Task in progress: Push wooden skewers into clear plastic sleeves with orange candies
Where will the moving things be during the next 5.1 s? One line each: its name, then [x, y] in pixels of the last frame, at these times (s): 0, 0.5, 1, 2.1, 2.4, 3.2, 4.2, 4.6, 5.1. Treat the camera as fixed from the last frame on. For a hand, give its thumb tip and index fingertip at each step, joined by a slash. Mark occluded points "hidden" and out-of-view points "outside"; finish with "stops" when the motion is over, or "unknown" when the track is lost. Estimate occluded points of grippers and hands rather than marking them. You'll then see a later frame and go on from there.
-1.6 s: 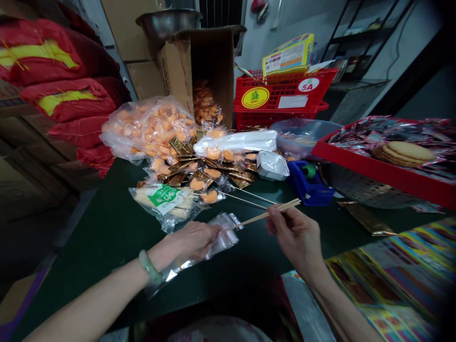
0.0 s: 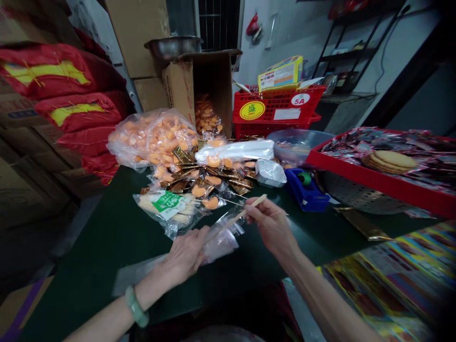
bunch of wooden skewers: [238, 217] [237, 201] [222, 218] [211, 252] [215, 235] [222, 234] [236, 263] [229, 278] [226, 266]
clear plastic sleeve: [214, 237] [213, 231] [209, 238] [208, 254] [217, 241] [216, 234] [233, 265] [221, 280] [217, 269]
left hand: [206, 252]/[211, 229] [236, 199]/[234, 202] [222, 201]/[223, 206] [227, 206]/[234, 205] [226, 219]/[234, 231] [226, 197]/[225, 199] [233, 210]/[237, 210] [222, 219]/[229, 225] [214, 212]/[230, 229]
right hand: [246, 205]/[249, 202] [237, 193]/[241, 188] [234, 190]/[237, 171] [231, 202]/[220, 202] [238, 209]/[230, 218] [296, 274]/[286, 262] [246, 218]/[248, 210] [248, 222]/[243, 226] [249, 222]/[238, 228]

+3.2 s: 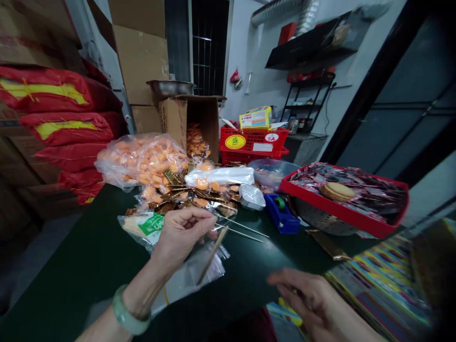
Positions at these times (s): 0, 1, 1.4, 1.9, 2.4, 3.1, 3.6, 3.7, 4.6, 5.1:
bunch of wooden skewers: [212, 255] [224, 283] [218, 298] [216, 286] [216, 288] [242, 225] hidden hidden hidden hidden
clear plastic sleeve: [207, 255] [221, 285] [211, 300] [207, 289] [211, 288] [239, 222] hidden hidden hidden hidden
bunch of wooden skewers: [242, 231] [242, 231] [242, 231] [242, 231] [242, 231] [242, 231] [242, 231] [242, 231] [208, 217] [231, 218]
left hand: [216, 220]/[215, 222] [221, 232]/[225, 232] [212, 240]/[218, 247] [205, 234]/[219, 250] [217, 243]/[219, 232] [202, 221]/[202, 235] [185, 241]/[185, 250] [189, 236]/[191, 242] [169, 234]/[170, 235] [173, 227]/[175, 225]
right hand: [274, 292]/[267, 282] [232, 240]/[234, 232] [234, 243]/[230, 246] [235, 243]/[226, 248] [221, 249]/[228, 251] [255, 192]/[260, 204] [247, 175]/[252, 179] [234, 203]/[239, 205] [226, 226]/[225, 231] [233, 228]/[236, 225]

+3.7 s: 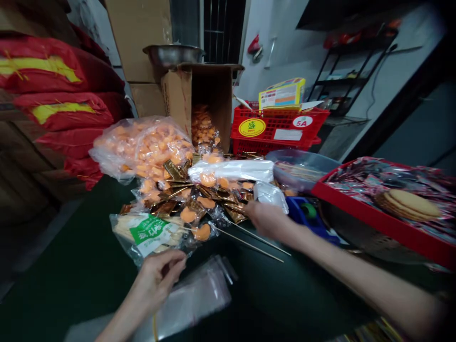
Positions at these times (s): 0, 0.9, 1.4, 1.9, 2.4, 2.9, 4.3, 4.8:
bunch of wooden skewers: [255, 242] [221, 237] [244, 235] [285, 251] [306, 324] [305, 336] [272, 302] [274, 315]
left hand: [185, 260]/[188, 266] [164, 243]/[166, 243] [168, 238]/[171, 234] [201, 271]/[206, 270] [281, 318]/[284, 338] [205, 304]/[214, 309] unknown
right hand: [247, 210]/[254, 213] [235, 239]/[234, 244] [244, 240]/[248, 235] [277, 239]/[288, 252] [311, 318]/[310, 316] [308, 321]/[295, 313] [268, 286]/[263, 285] [275, 300]/[268, 298]

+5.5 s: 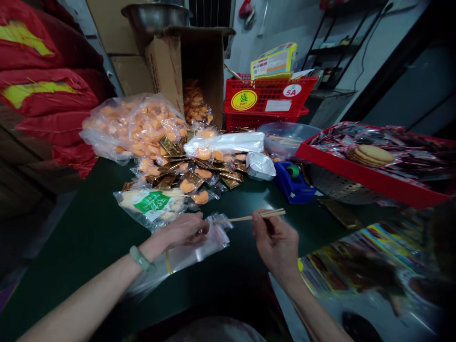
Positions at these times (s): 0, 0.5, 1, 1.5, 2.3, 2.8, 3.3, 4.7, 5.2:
bunch of wooden skewers: [253, 217] [260, 216] [263, 210] [253, 207] [243, 207] [224, 218] [261, 221] hidden hidden
clear plastic sleeve: hidden [207, 230] [207, 228] [203, 228] [200, 233] [210, 231] [262, 227] hidden hidden
left hand: [203, 237]/[201, 238] [205, 233]/[213, 234] [200, 230]/[209, 232] [198, 229]/[205, 235] [200, 226]/[203, 236] [221, 224]/[228, 218] [218, 216]/[216, 197] unknown
right hand: [254, 215]/[251, 219] [261, 213]/[257, 216] [269, 203]/[267, 208] [261, 199]/[259, 206] [248, 194]/[250, 209] [224, 219]/[222, 230] [274, 212]/[273, 209] [296, 217]/[301, 218] outside

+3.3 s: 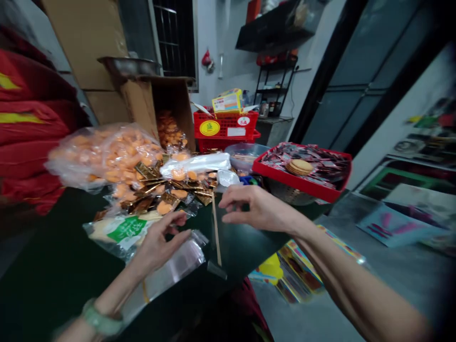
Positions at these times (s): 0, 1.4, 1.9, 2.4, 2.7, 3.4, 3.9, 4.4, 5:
bunch of wooden skewers: [216, 228] hidden hidden hidden [203, 286] [197, 299] [205, 299] [223, 288] [233, 203]
clear plastic sleeve: [217, 233] hidden hidden hidden [207, 284] [200, 297] [209, 295] [226, 288] [234, 204]
right hand: [223, 219]/[224, 217] [241, 221]/[246, 221] [346, 313]/[342, 316] [285, 299]/[284, 300] [219, 248]/[219, 230] [215, 244]/[209, 253] [222, 251]/[220, 246] [229, 251]/[231, 250] [239, 170]/[241, 185]

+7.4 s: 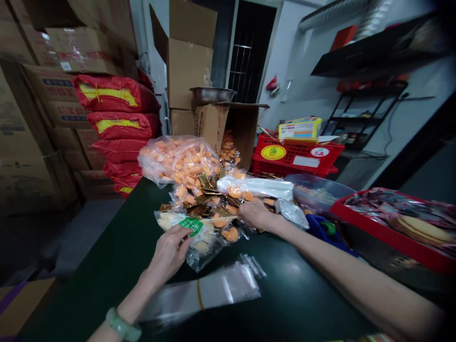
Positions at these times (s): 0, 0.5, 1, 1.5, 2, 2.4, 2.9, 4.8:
bunch of wooden skewers: [228, 218] [308, 236] [311, 252] [338, 278] [296, 268] [300, 267] [315, 267] [316, 273]
single wooden skewer: hidden hidden [296, 236] [241, 201] [222, 226] stops
left hand: [193, 236]/[197, 235] [314, 239]/[298, 247] [316, 254]/[303, 263] [242, 211]/[235, 217] [243, 284]/[248, 289] [239, 279]/[240, 284] [246, 276]/[251, 276] unknown
right hand: [239, 216]/[242, 219] [333, 213]/[321, 199] [329, 226]/[332, 241] [364, 251]/[361, 260] [320, 254]/[317, 262] [324, 254]/[323, 265] [347, 259]/[342, 265] [336, 270]/[333, 278]

